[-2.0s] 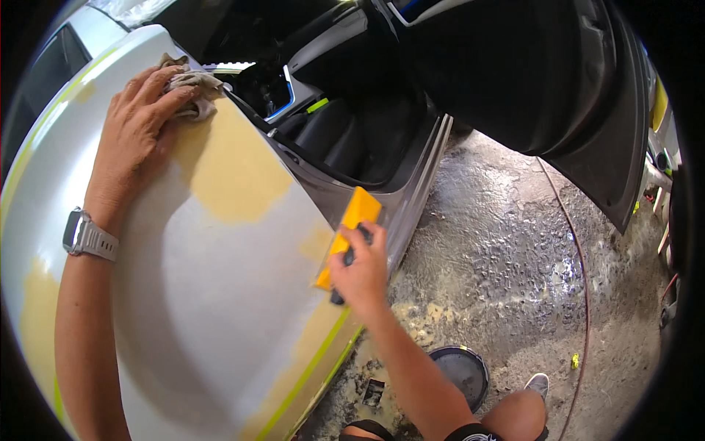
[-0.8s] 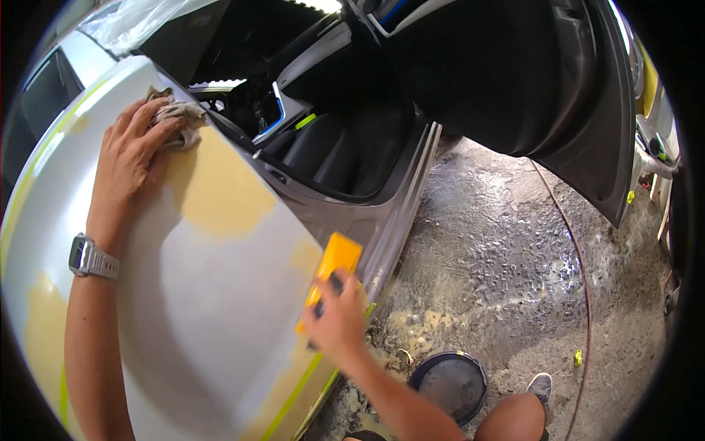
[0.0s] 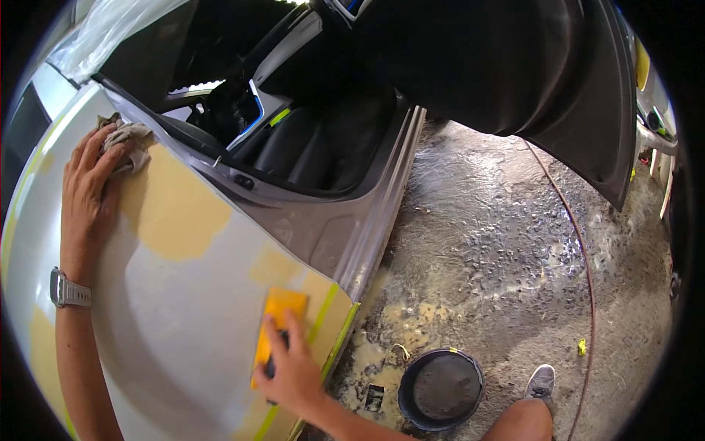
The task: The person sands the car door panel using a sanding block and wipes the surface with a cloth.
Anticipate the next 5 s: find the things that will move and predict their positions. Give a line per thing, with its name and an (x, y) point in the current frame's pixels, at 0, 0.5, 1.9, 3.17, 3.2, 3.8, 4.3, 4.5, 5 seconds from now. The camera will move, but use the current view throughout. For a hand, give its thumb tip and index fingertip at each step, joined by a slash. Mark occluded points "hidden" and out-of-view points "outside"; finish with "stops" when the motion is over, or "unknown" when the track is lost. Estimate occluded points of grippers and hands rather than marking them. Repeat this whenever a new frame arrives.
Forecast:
yellow sanding block with black handle: (279, 338) (271, 340) (280, 246) (277, 247) (284, 248) (296, 288) (302, 298) (285, 274) (283, 251)
crumpled grey cloth: (126, 144) (107, 142) (123, 144) (124, 134) (124, 133) (99, 155) (104, 150) (97, 149) (95, 148)
left hand: (91, 177)/(103, 144) (92, 179)/(106, 143) (102, 180)/(120, 145) (114, 158)/(114, 149) (113, 160)/(112, 150) (83, 176)/(83, 166) (87, 173)/(88, 165) (83, 176)/(84, 167) (79, 174)/(80, 165)
right hand: (256, 359)/(264, 312) (261, 357)/(266, 313) (262, 269)/(269, 224) (263, 273)/(272, 230) (270, 271)/(280, 230) (274, 299)/(283, 257) (282, 314)/(289, 274) (269, 294)/(276, 251) (269, 272)/(277, 229)

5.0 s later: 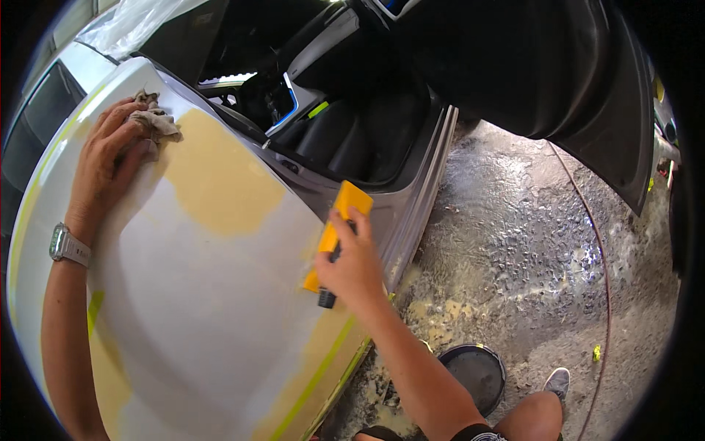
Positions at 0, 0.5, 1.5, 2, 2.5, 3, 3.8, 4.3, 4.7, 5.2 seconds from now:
yellow sanding block with black handle: (337, 238) (340, 245) (357, 242) (372, 291) (343, 317) (327, 331) (364, 288) (377, 284) (406, 326) (420, 318)
crumpled grey cloth: (154, 121) (152, 122) (153, 123) (150, 122) (154, 123) (157, 123) (146, 124) (150, 121) (155, 125) (244, 150)
left hand: (134, 145)/(136, 136) (136, 145)/(137, 136) (139, 144)/(142, 134) (134, 147)/(137, 136) (131, 145)/(136, 133) (133, 145)/(138, 134) (130, 145)/(141, 129) (126, 140)/(133, 123) (140, 143)/(144, 129) (248, 199)/(254, 175)
right hand: (321, 258)/(333, 217) (322, 265)/(335, 222) (344, 250)/(355, 217) (356, 304)/(381, 267) (321, 335)/(344, 290) (307, 352)/(322, 307) (350, 308)/(361, 269) (361, 297)/(371, 262) (397, 335)/(412, 298) (417, 329)/(428, 293)

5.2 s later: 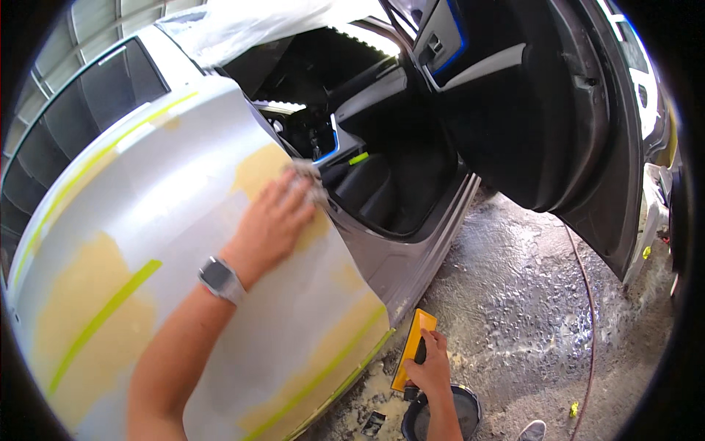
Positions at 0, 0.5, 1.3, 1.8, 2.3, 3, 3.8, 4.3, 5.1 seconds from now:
yellow sanding block with black handle: (414, 352) (428, 341) (420, 345) (404, 349) (440, 334) (411, 354) (376, 375) (141, 133) (117, 167)
crumpled grey cloth: (305, 183) (358, 315) (53, 287) (63, 291) hidden hidden hidden (123, 299) (82, 275)
left hand: (299, 223)/(308, 205) (342, 338)/(358, 321) (58, 310)/(49, 285) (75, 307)/(63, 285) (429, 392)/(431, 375) (433, 434)/(432, 430) (393, 422)/(396, 413) (108, 293)/(108, 283) (85, 291)/(81, 277)
right hand: (410, 361)/(425, 332) (429, 351)/(437, 323) (421, 353)/(423, 327) (407, 358)/(408, 331) (446, 338)/(451, 304) (417, 412)/(408, 402) (411, 377)/(387, 373) (171, 128)/(136, 132) (139, 160)/(114, 164)

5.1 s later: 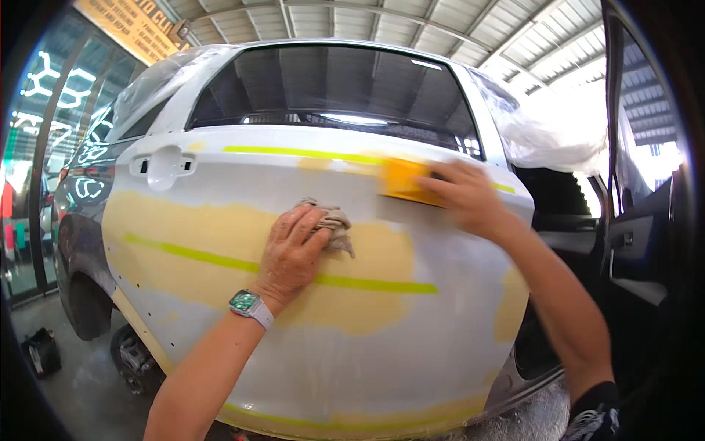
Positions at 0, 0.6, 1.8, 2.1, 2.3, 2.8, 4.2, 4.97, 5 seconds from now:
yellow sanding block with black handle: (424, 184) (484, 186) (359, 178) (493, 195) (339, 178) (484, 195) (469, 181) (514, 194) (521, 196)
crumpled grey cloth: (328, 227) (320, 232) (310, 233) (323, 230) (314, 232) (323, 232) (314, 235) stops
left hand: (317, 239)/(327, 228) (321, 252)/(316, 241) (307, 252)/(306, 239) (319, 250)/(317, 240) (311, 252)/(307, 243) (321, 251)/(320, 241) (310, 253)/(304, 245) (309, 251)/(306, 241) (311, 251)/(309, 240)
right hand: (446, 197)/(426, 180) (493, 200)/(478, 180) (360, 194)/(343, 180) (499, 212)/(484, 197) (338, 196)/(322, 181) (494, 211)/(476, 196) (476, 196)/(459, 180) (524, 210)/(513, 190) (524, 211)/(513, 191)

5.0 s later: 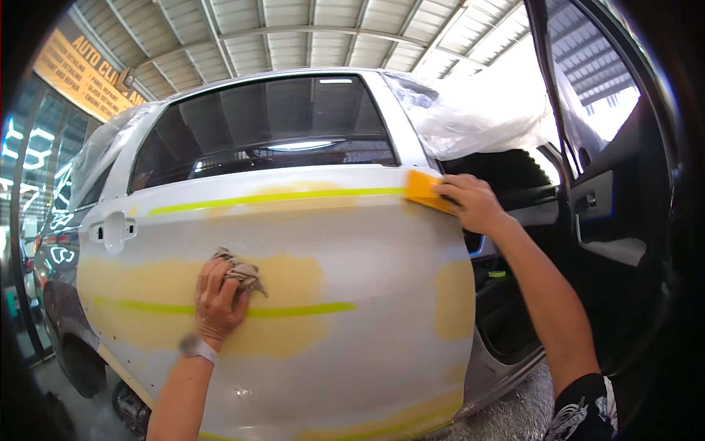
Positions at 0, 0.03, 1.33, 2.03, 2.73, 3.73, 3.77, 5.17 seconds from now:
yellow sanding block with black handle: (438, 194) (446, 194) (324, 206) (231, 218) (258, 213) (350, 218) (368, 216) (244, 203)
right hand: (453, 208)/(435, 191) (453, 208)/(436, 192) (339, 214)/(318, 204) (235, 229)/(221, 221) (258, 227)/(242, 216) (344, 237)/(327, 228) (375, 233)/(358, 224) (256, 208)/(237, 199)

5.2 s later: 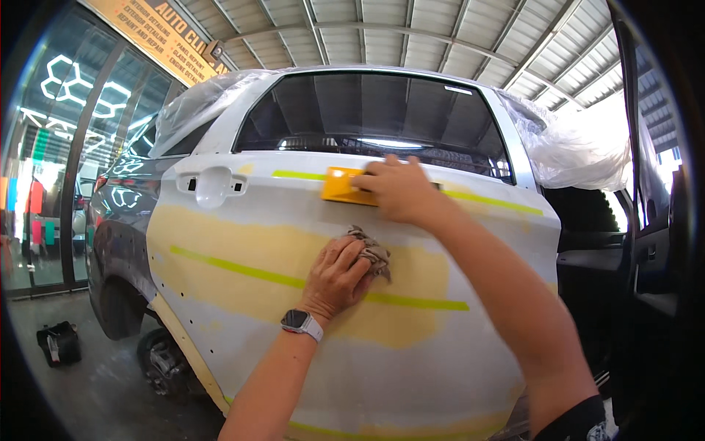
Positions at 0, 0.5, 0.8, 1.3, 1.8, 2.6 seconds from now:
yellow sanding block with black handle: (372, 187) (395, 194) (410, 197) (522, 388) outside outside
crumpled grey cloth: (369, 254) (366, 255) (365, 255) (319, 217) (509, 210) (444, 424)
left hand: (366, 271)/(364, 263) (367, 272)/(365, 264) (360, 271)/(357, 261) (317, 229)/(311, 202) (500, 216)/(513, 206) (440, 438)/(453, 431)
right hand: (385, 195)/(365, 182) (404, 205)/(388, 192) (415, 209)/(398, 196) (521, 399)/(526, 375) outside outside

